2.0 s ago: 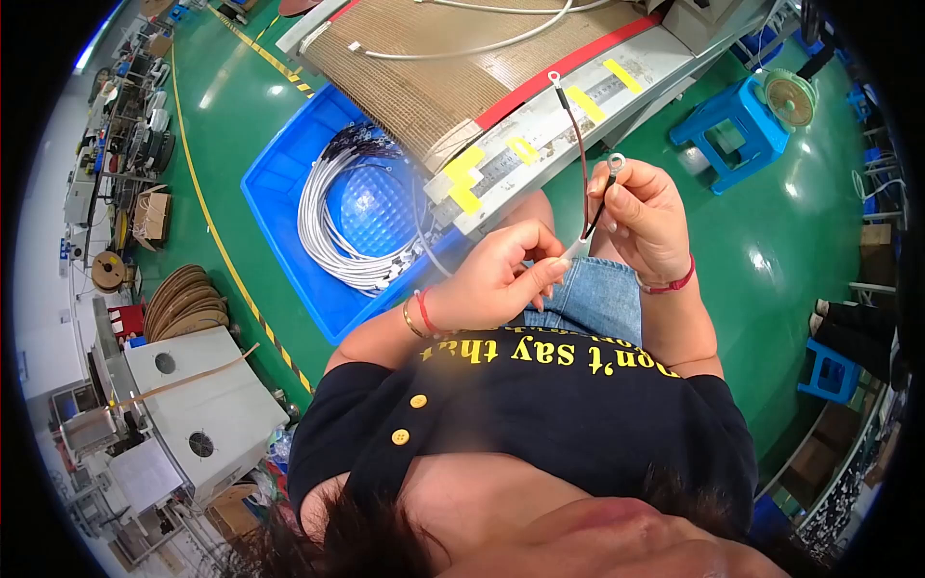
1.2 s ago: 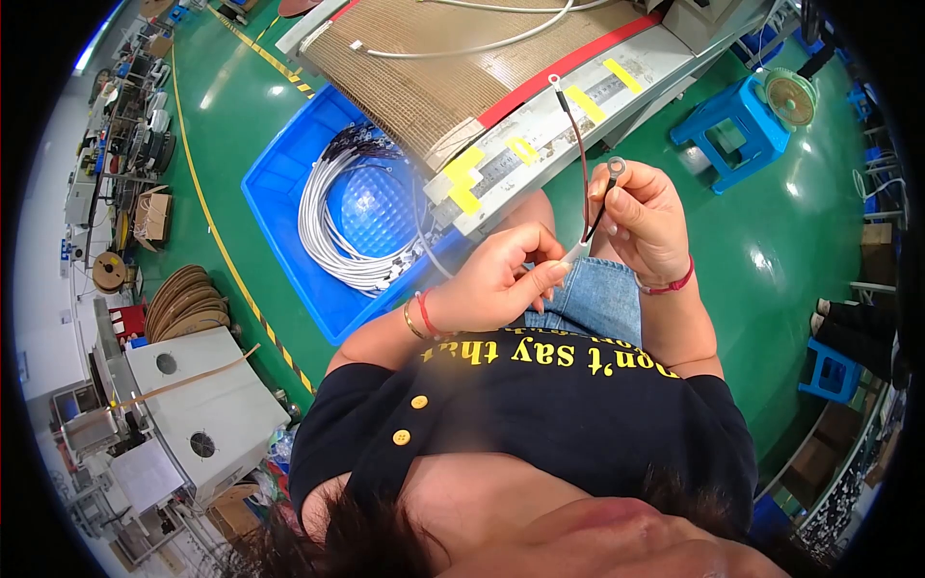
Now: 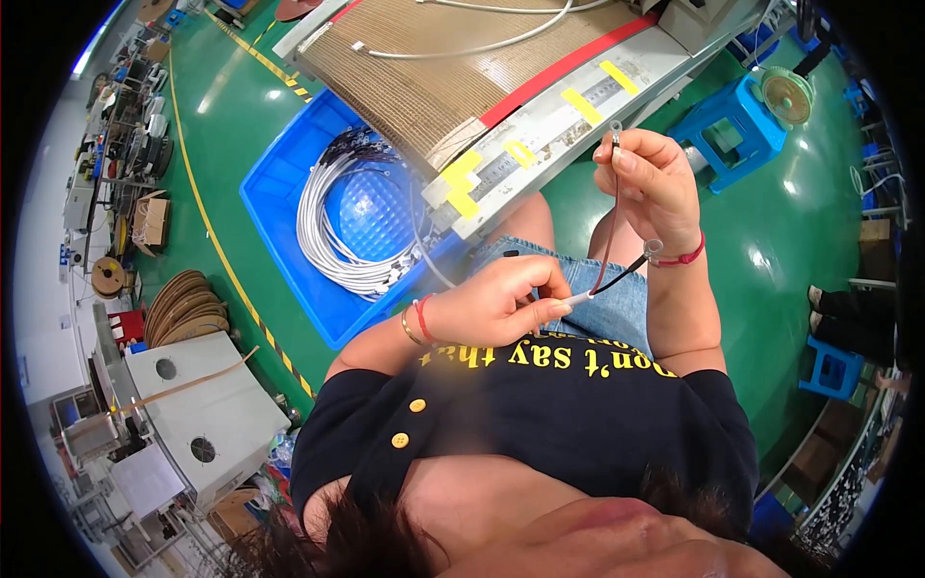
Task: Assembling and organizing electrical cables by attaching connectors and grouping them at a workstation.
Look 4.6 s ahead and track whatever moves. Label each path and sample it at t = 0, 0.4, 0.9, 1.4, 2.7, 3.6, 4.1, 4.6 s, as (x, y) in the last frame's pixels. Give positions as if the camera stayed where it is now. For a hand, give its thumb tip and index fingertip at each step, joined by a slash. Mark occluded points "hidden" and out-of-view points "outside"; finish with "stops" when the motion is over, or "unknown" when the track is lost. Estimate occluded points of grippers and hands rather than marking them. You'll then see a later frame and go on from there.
white cable with ring terminals: (442, 279) (442, 279) (442, 279) (441, 281) (427, 157) (459, 89) (469, 85) (471, 71)
right hand: (623, 158)/(606, 151) (629, 161)/(607, 155) (629, 161)/(612, 155) (632, 155)/(608, 158) (484, 16)/(462, 43) (523, 1)/(529, 10) (526, 6)/(532, 10) (535, 17)/(536, 11)

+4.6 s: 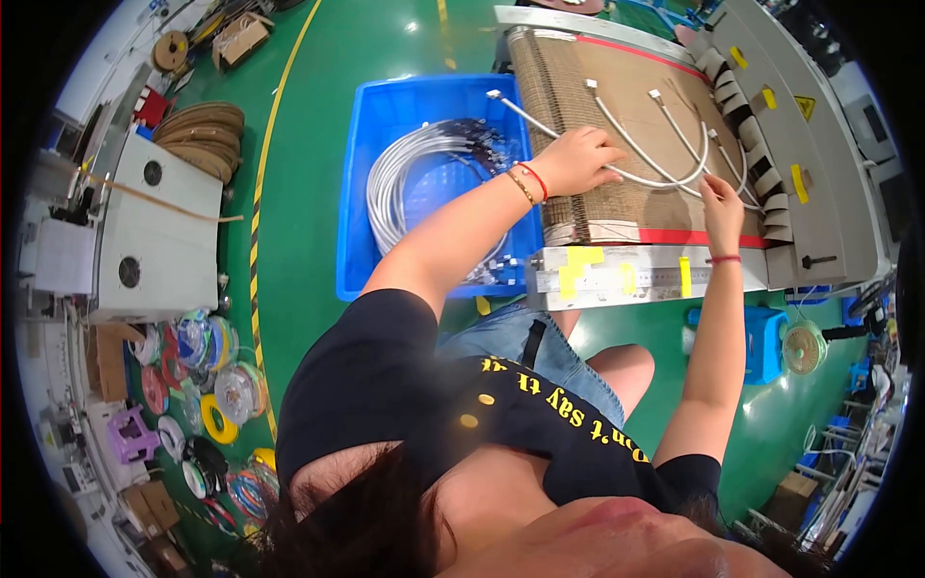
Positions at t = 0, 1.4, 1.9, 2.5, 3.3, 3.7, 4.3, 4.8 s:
white cable with ring terminals: hidden (426, 110) (576, 357) (527, 333) (527, 341) (530, 342) (533, 344) (538, 347)
left hand: (613, 175)/(616, 158) (424, 125)/(444, 133) (552, 355)/(558, 342) (634, 346)/(635, 353) (612, 367)/(609, 372) (609, 372)/(605, 379) (608, 377)/(604, 384) unknown
right hand: (705, 184)/(707, 178) (627, 350)/(622, 334) (727, 303)/(703, 286) (613, 367)/(598, 357) (654, 351)/(647, 333) (670, 353)/(662, 344) (676, 356)/(673, 352) (675, 356)/(674, 354)

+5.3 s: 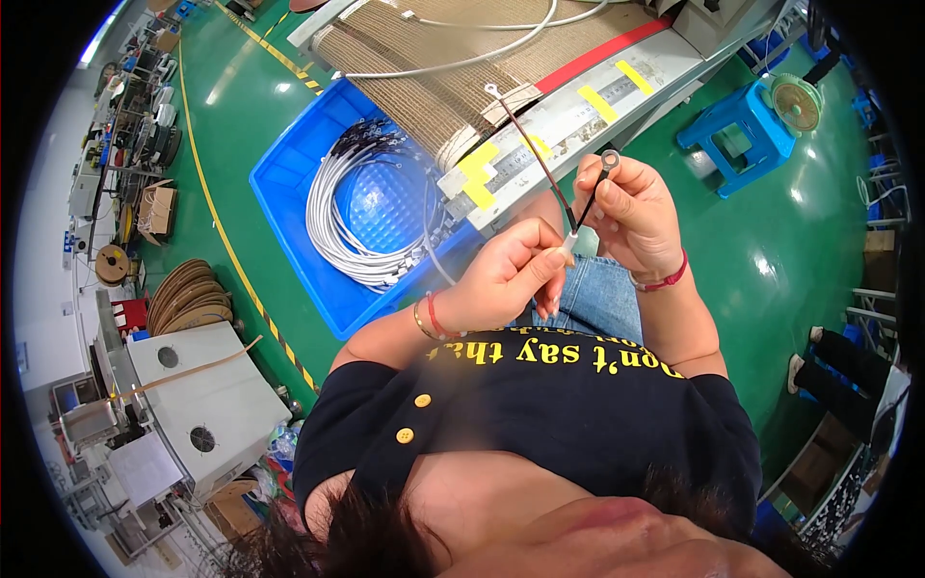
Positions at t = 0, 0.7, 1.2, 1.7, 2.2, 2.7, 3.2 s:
left hand: (556, 256)/(566, 265) (557, 258)/(564, 267) (557, 260)/(564, 269) (557, 260)/(564, 269) (559, 265)/(565, 273) (563, 278)/(569, 284) (566, 300)/(567, 307)
right hand: (604, 189)/(599, 184) (604, 191)/(595, 188) (604, 191)/(594, 188) (604, 194)/(593, 186) (631, 173)/(597, 180) (595, 226)/(577, 248) (601, 132)/(577, 163)

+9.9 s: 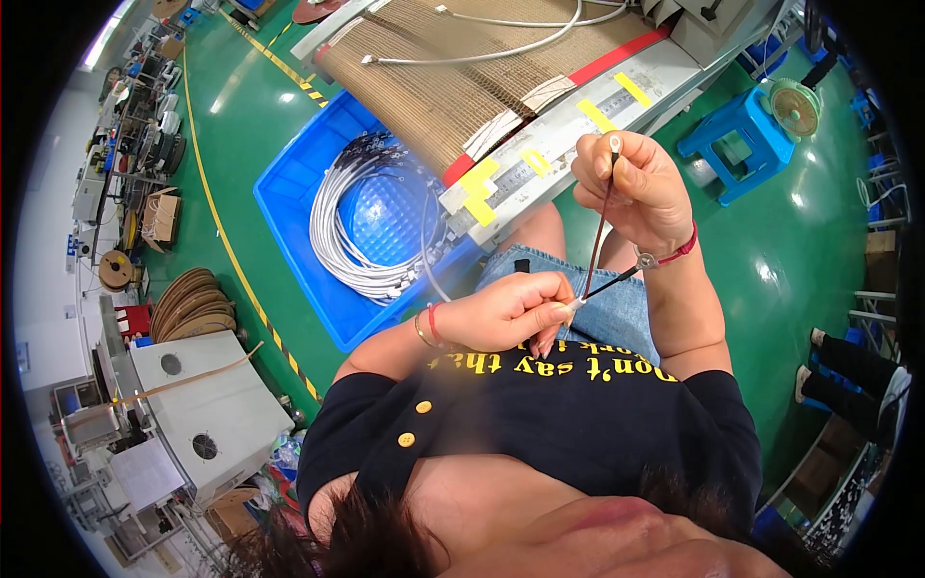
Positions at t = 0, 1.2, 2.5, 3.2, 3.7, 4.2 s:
right hand: (624, 162)/(609, 174) (618, 174)/(597, 158) (608, 199)/(590, 202) (607, 197)/(590, 204) (603, 191)/(596, 208) (605, 193)/(581, 198)

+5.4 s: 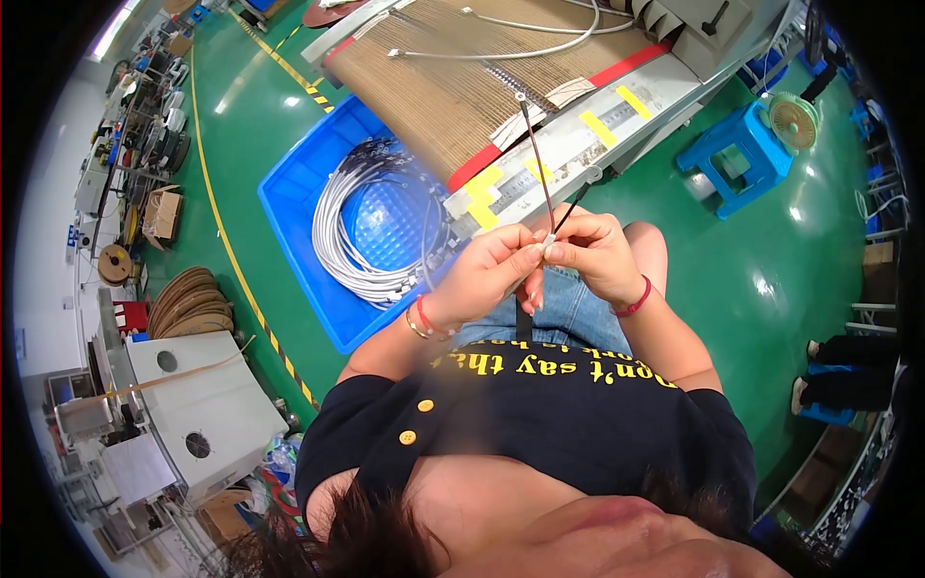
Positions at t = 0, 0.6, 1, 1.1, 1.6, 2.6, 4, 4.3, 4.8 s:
white cable with ring terminals: (435, 286) (446, 273) (465, 135) (467, 101) (482, 92) (487, 95) (451, 95) stops
white cable with ring terminals: hidden hidden hidden hidden hidden hidden (336, 241) (303, 210) (541, 184)
left hand: (533, 250)/(547, 255) (434, 282)/(443, 286) (460, 141)/(454, 144) (470, 101)/(462, 105) (504, 82)/(497, 88) (526, 86)/(517, 80) (325, 235)/(326, 235) (272, 194)/(292, 190) (506, 265)/(494, 256)
right hand: (551, 252)/(542, 241) (561, 138)/(548, 137) (563, 29)/(540, 37) (555, 22)/(540, 31) (543, 26)/(544, 35) (557, 32)/(568, 34) (608, 243)/(600, 242) (599, 237)/(591, 236) (515, 125)/(443, 127)

